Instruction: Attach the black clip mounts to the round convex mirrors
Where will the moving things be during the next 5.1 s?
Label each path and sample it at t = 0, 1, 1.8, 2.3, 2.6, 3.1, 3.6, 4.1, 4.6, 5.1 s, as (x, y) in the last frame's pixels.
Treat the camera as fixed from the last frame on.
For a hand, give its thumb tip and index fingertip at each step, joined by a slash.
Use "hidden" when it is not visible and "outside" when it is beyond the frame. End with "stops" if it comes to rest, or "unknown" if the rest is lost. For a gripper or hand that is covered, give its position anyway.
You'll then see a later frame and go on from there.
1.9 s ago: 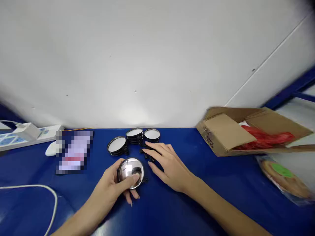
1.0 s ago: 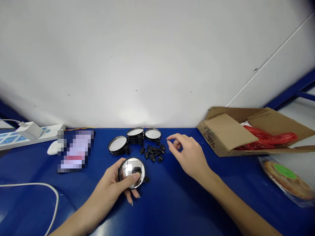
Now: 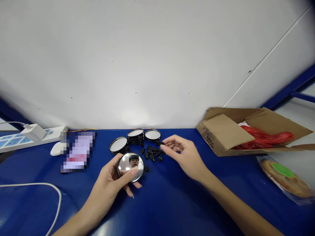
round convex mirror: (130, 168) (131, 166) (132, 167) (131, 169) (131, 169) (135, 173) (136, 177) (136, 181) stops
black clip mount: (163, 144) (149, 165) (151, 164) (149, 168) (147, 175) (150, 181) (150, 190) (147, 199) stops
left hand: (140, 167)/(137, 163) (140, 166)/(137, 168) (134, 165)/(134, 167) (135, 162)/(133, 155) (135, 162)/(129, 155) (136, 180)/(138, 156) (141, 188)/(140, 160) (139, 194)/(141, 166) (138, 195)/(142, 166) (144, 198)/(142, 159)
right hand: (160, 145)/(162, 144) (147, 170)/(148, 165) (149, 167)/(149, 165) (144, 172)/(143, 169) (145, 177)/(145, 175) (147, 181)/(150, 182) (144, 191)/(151, 192) (162, 150)/(156, 152) (157, 140)/(160, 143) (165, 147)/(164, 145)

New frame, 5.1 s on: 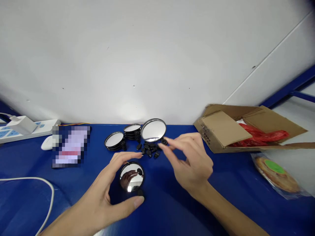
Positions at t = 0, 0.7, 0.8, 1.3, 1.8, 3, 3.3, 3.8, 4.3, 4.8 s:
round convex mirror: (154, 130) (120, 165) (120, 165) (120, 165) (122, 167) (122, 162) (124, 165) (128, 170) stops
black clip mount: hidden hidden (159, 146) (160, 152) (163, 154) (145, 159) (146, 161) (147, 166) (146, 168) (146, 168)
left hand: (139, 195)/(138, 155) (129, 156)/(128, 157) (129, 155)/(128, 157) (130, 159)/(128, 158) (131, 160)/(129, 159) (126, 159)/(126, 153) (129, 161)/(131, 159) (130, 167)/(135, 170) (130, 159)/(133, 166) (131, 159)/(133, 168)
right hand: (163, 143)/(161, 142) (156, 148)/(156, 150) (158, 149)/(157, 146) (161, 154)/(158, 142) (162, 153)/(166, 156) (144, 164)/(141, 158) (143, 166)/(141, 161) (143, 169)/(140, 164) (142, 172)/(139, 167) (145, 168)/(143, 166)

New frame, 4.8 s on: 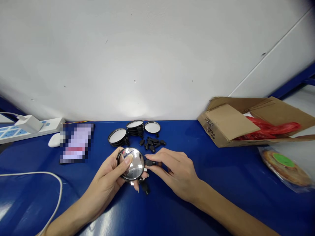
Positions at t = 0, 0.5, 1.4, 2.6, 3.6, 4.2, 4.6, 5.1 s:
round convex mirror: (135, 182) (135, 182) (135, 170) (131, 173) stops
black clip mount: (146, 188) (146, 188) (145, 188) (140, 192) stops
round convex mirror: (131, 164) (128, 161) (156, 162) (153, 160) stops
black clip mount: (150, 163) (143, 173) (164, 181) (162, 177) (160, 177) stops
round convex mirror: (152, 127) (152, 127) (152, 127) (152, 127) (152, 127) (152, 127) (152, 127) (161, 126)
left hand: (135, 154)/(137, 162) (135, 151)/(135, 144) (142, 171)/(135, 158) (140, 176)/(135, 159) (137, 172)/(135, 161) (134, 169)/(132, 160) (134, 169)/(132, 159) (134, 164)/(131, 157)
right hand: (149, 162)/(147, 160) (142, 182)/(145, 169) (157, 154)/(157, 153) (155, 155)/(158, 152) (155, 154)/(158, 154) (160, 141)/(155, 135) (162, 138)/(158, 134) (170, 133)/(165, 132)

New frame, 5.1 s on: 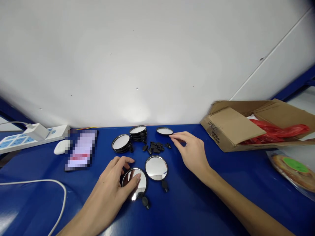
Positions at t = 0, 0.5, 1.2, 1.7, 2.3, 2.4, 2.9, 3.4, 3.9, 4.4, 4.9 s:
round convex mirror: (164, 131) (159, 130) (132, 166) (132, 166) (134, 169) (135, 170) (134, 172) (135, 172) (138, 164) (139, 169) (143, 178)
black clip mount: (168, 146) (168, 146) (168, 146) (163, 147) (156, 163) (157, 164) (157, 166) (156, 164) (157, 172) (153, 187) (146, 201)
left hand: (138, 171)/(135, 163) (138, 169)/(140, 161) (143, 166)/(136, 170) (144, 165)/(137, 168) (146, 171)/(144, 167) (147, 173)/(146, 170) (148, 175)/(146, 170) (147, 171)/(141, 162) (138, 162)/(135, 146) (137, 164)/(131, 145) (141, 166)/(137, 150)
right hand: (173, 138)/(168, 137) (173, 141)/(168, 140) (173, 140)/(169, 139) (162, 150)/(161, 147) (154, 169)/(152, 163) (154, 168)/(152, 164) (154, 170)/(152, 165) (149, 169)/(146, 163) (152, 174)/(155, 171) (149, 201)/(156, 176) (151, 218)/(137, 166)

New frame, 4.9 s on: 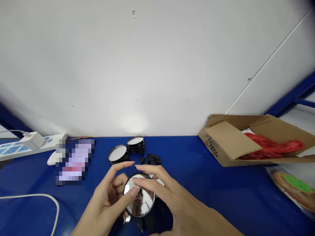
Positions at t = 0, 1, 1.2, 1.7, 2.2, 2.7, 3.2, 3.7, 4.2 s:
round convex mirror: (128, 218) (128, 218) (130, 200) (130, 200) (130, 199) (128, 198) (129, 199) (129, 199) (127, 200)
round convex mirror: (157, 182) (157, 182) (157, 182) (157, 182) (157, 182) (157, 182) (157, 182) (153, 184) (151, 189)
black clip mount: (162, 205) (162, 205) (162, 205) (162, 205) (162, 205) (162, 205) (162, 205) (162, 204) (156, 213)
round convex mirror: (139, 195) (172, 172) (178, 175) (172, 184) (173, 184) (173, 179) (174, 177) (172, 173) (172, 173)
black clip mount: (140, 224) (185, 192) (190, 194) (184, 205) (189, 203) (187, 196) (186, 195) hidden hidden
left hand: (137, 182)/(134, 163) (142, 198)/(136, 175) (141, 210)/(137, 182) (138, 207)/(137, 184) (138, 203)/(149, 189) (138, 201)/(145, 188) (137, 201)/(145, 190) (136, 199)/(138, 175) (129, 202)/(135, 176)
right hand: outside/(133, 182) (173, 169)/(167, 153) (179, 174)/(172, 162) (175, 182)/(177, 173) (175, 182)/(182, 176) (178, 170)/(183, 173) (183, 170)/(184, 170) (164, 183)/(167, 182) (151, 203)/(152, 187)

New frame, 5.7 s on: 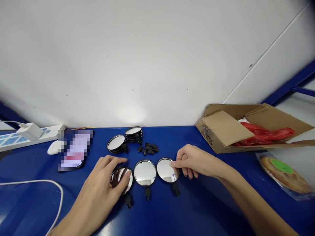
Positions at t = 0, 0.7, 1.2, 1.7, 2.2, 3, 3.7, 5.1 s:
black clip mount: (175, 189) (170, 191) (167, 189) (169, 193) stops
round convex mirror: (116, 142) (116, 142) (116, 142) (116, 142) (116, 142) (116, 142) (112, 135) (128, 156)
left hand: (128, 169)/(127, 163) (129, 169)/(127, 164) (129, 168)/(127, 163) (119, 156)/(119, 153) (116, 150)/(116, 147) (119, 146)/(115, 137) (106, 143)/(111, 133) (121, 152)/(116, 150)
right hand: (167, 166)/(180, 171) (176, 166)/(181, 174) (179, 168)/(183, 171) (178, 169)/(184, 173) (176, 161)/(183, 172) (169, 149)/(175, 158) (167, 146)/(162, 148) (165, 145)/(160, 145)

